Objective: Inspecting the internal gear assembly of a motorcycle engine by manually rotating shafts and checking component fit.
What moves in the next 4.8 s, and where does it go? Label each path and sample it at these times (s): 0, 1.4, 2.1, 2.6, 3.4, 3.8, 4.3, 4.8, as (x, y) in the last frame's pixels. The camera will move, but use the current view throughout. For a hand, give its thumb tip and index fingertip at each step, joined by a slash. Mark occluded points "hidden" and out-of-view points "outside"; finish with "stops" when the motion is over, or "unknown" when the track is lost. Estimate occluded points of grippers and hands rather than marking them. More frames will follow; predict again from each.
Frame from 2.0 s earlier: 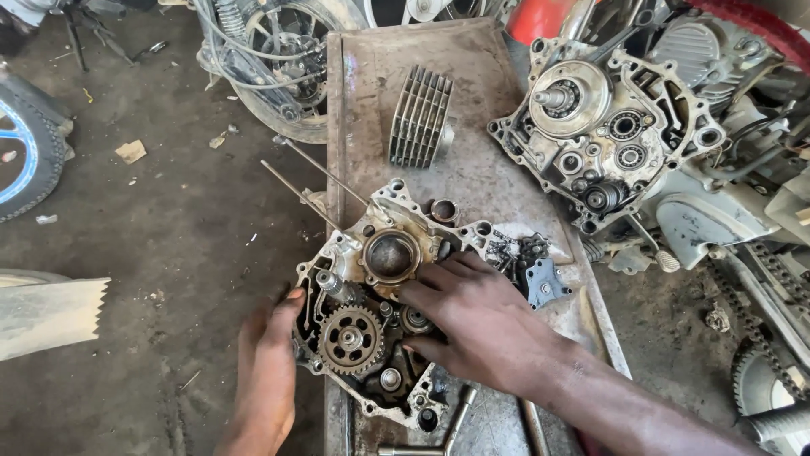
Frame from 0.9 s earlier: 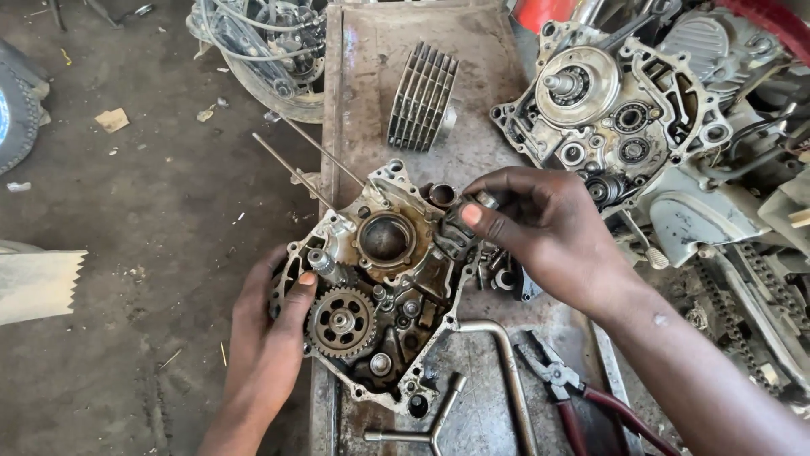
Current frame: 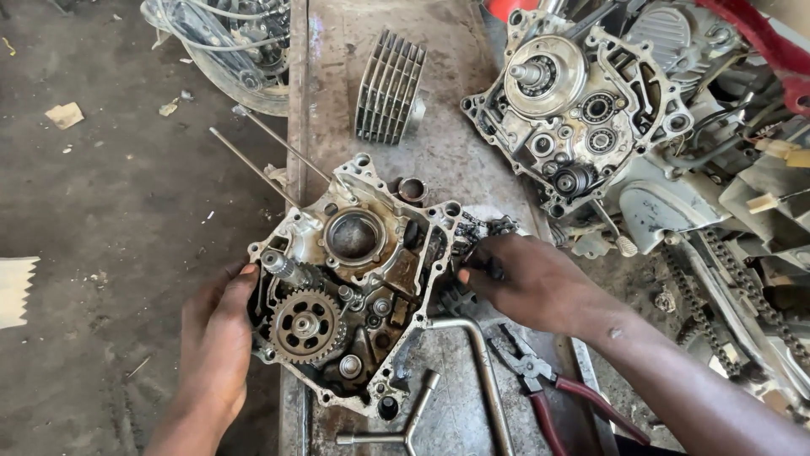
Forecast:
left hand: (252, 270)/(261, 258) (277, 278)/(250, 252) (273, 272)/(256, 251) (330, 311)/(258, 241) (349, 321)/(297, 291) (352, 325)/(300, 286) stops
right hand: (459, 279)/(472, 279) (384, 282)/(359, 274) (349, 304)/(330, 291) (356, 303)/(334, 289) (352, 303)/(328, 290) (348, 302)/(327, 291) (356, 302)/(331, 291) (361, 297)/(330, 291)

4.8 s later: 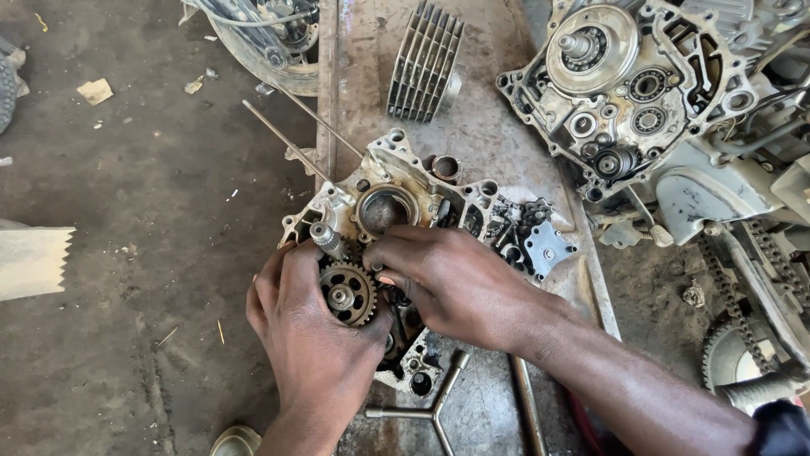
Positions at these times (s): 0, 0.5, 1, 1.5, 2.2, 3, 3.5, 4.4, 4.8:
dark grooved gear shift drum: hidden hidden hidden (510, 276) (510, 276) (509, 279) (493, 245) (418, 282) (417, 283)
short steel shift fork rod: (377, 269) (379, 268) (377, 267) (459, 193) (509, 229) hidden hidden hidden hidden
left hand: (385, 304)/(334, 262) (385, 301)/(336, 264) (383, 296)/(335, 261) (385, 301)/(337, 260) (385, 302)/(335, 265) (385, 300)/(333, 264) (406, 296)/(293, 216) (390, 290)/(299, 211) (390, 286)/(299, 212)
right hand: (396, 275)/(365, 268) (376, 284)/(378, 280) (368, 285)/(366, 272) (461, 163)/(469, 190) (525, 209)/(514, 180) (511, 311)/(521, 273) (493, 280)/(485, 242) (451, 305)/(396, 270) (422, 311)/(390, 275)

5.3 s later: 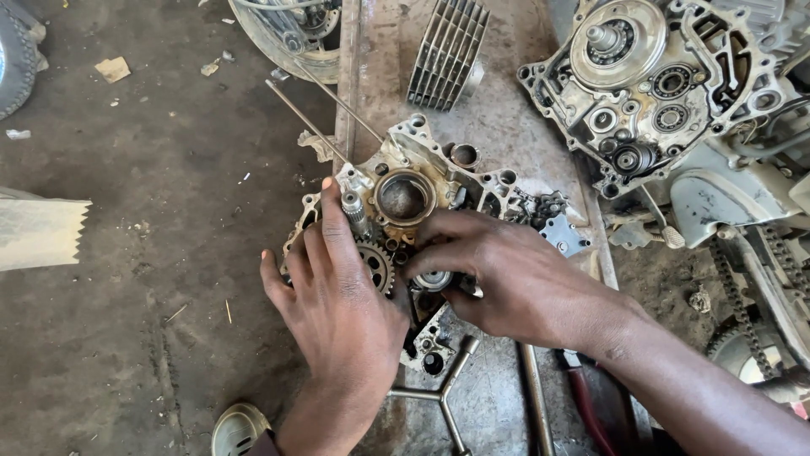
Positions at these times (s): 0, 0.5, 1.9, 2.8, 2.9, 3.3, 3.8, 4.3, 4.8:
engine crankcase half with gear and two long studs: (399, 247) (400, 246) (392, 247) (395, 246) (395, 246) (394, 243) (383, 247) stops
dark grooved gear shift drum: (433, 275) (436, 272) (432, 261) (433, 258) (433, 258) (434, 263) (437, 266) (420, 273) (424, 286)
left hand: (390, 278)/(323, 186) (403, 273)/(325, 186) (402, 306)/(322, 186) (304, 208)/(309, 216) (315, 213)/(313, 213) (327, 231)/(304, 215) (312, 245)/(292, 237) (311, 247)/(287, 239) (309, 247)/(286, 239)
right hand: (451, 297)/(406, 274) (456, 297)/(408, 272) (424, 286)/(420, 256) (426, 287)/(422, 257) (425, 286)/(421, 256) (436, 300)/(423, 256) (436, 304)/(419, 253) (437, 283)/(402, 262) (419, 316)/(417, 298)

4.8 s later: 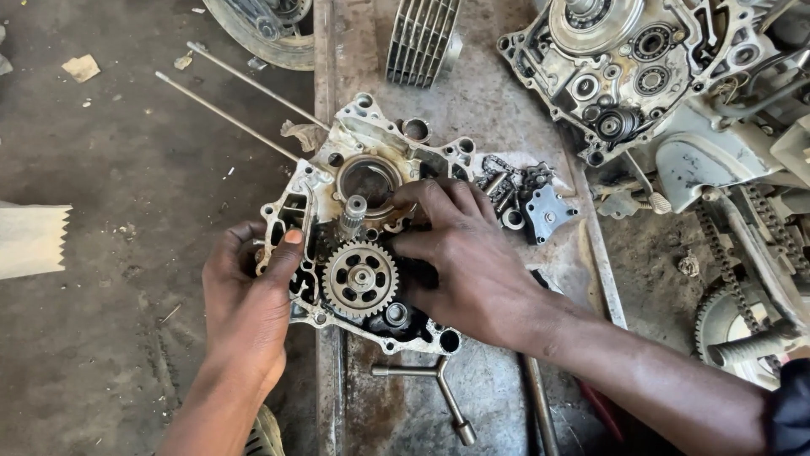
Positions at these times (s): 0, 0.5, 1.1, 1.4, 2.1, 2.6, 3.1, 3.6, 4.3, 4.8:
dark grooved gear shift drum: (415, 263) (415, 263) (414, 258) (463, 184) (458, 267) (433, 232) (427, 243) (422, 248) (427, 250) (426, 254)
right hand: (412, 295)/(410, 277) (425, 287)/(398, 256) (430, 272)/(395, 240) (452, 209)/(436, 184) (457, 236)/(429, 259) (417, 263)/(410, 229) (431, 276)/(404, 241) (440, 266)/(400, 248) (448, 271)/(409, 251) (440, 279)/(404, 255)

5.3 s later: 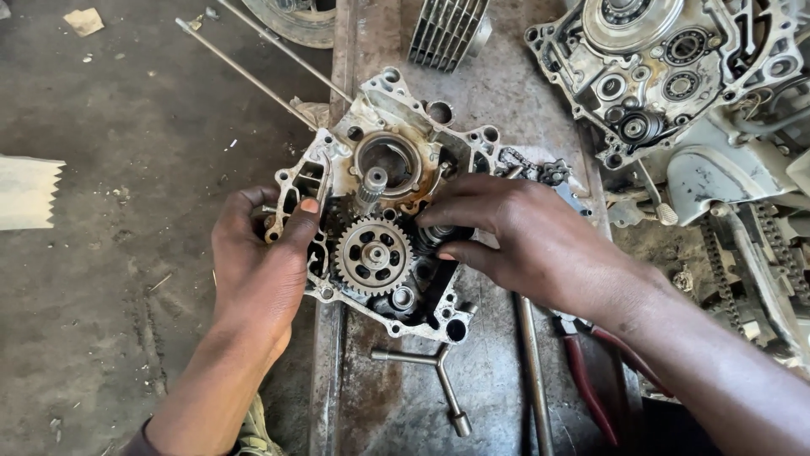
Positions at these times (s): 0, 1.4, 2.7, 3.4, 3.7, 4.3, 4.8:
right hand: (446, 259)/(414, 222) (424, 261)/(433, 206) (461, 242)/(419, 244) (446, 260)/(418, 222) (444, 261)/(418, 221) (431, 268)/(426, 214) (425, 265)/(417, 204)

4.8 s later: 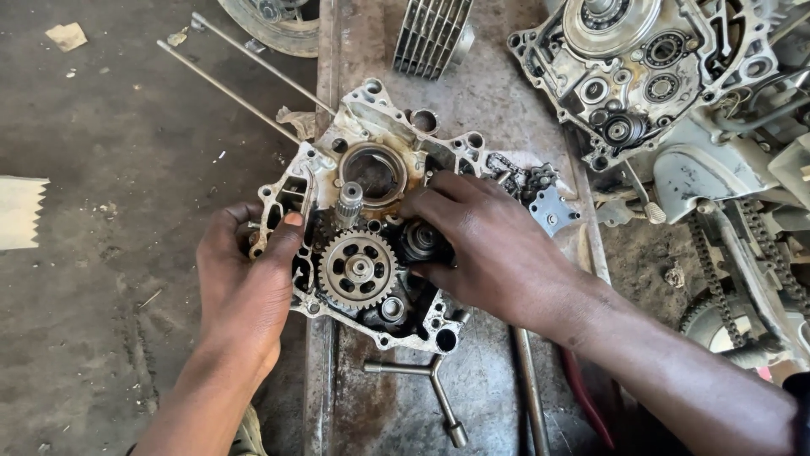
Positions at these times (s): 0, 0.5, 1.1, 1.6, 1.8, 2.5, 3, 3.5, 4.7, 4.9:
dark grooved gear shift drum: (419, 239) (413, 242) (411, 259) (409, 263) (409, 260) (421, 239) (415, 244) stops
right hand: (413, 276)/(402, 215) (417, 267)/(393, 205) (409, 277)/(396, 256) (405, 288)/(397, 256) (406, 272)/(390, 245) (429, 274)/(408, 220) (411, 279)/(372, 206) (402, 255)/(372, 222) (406, 269)/(376, 227) (398, 258)/(378, 227)

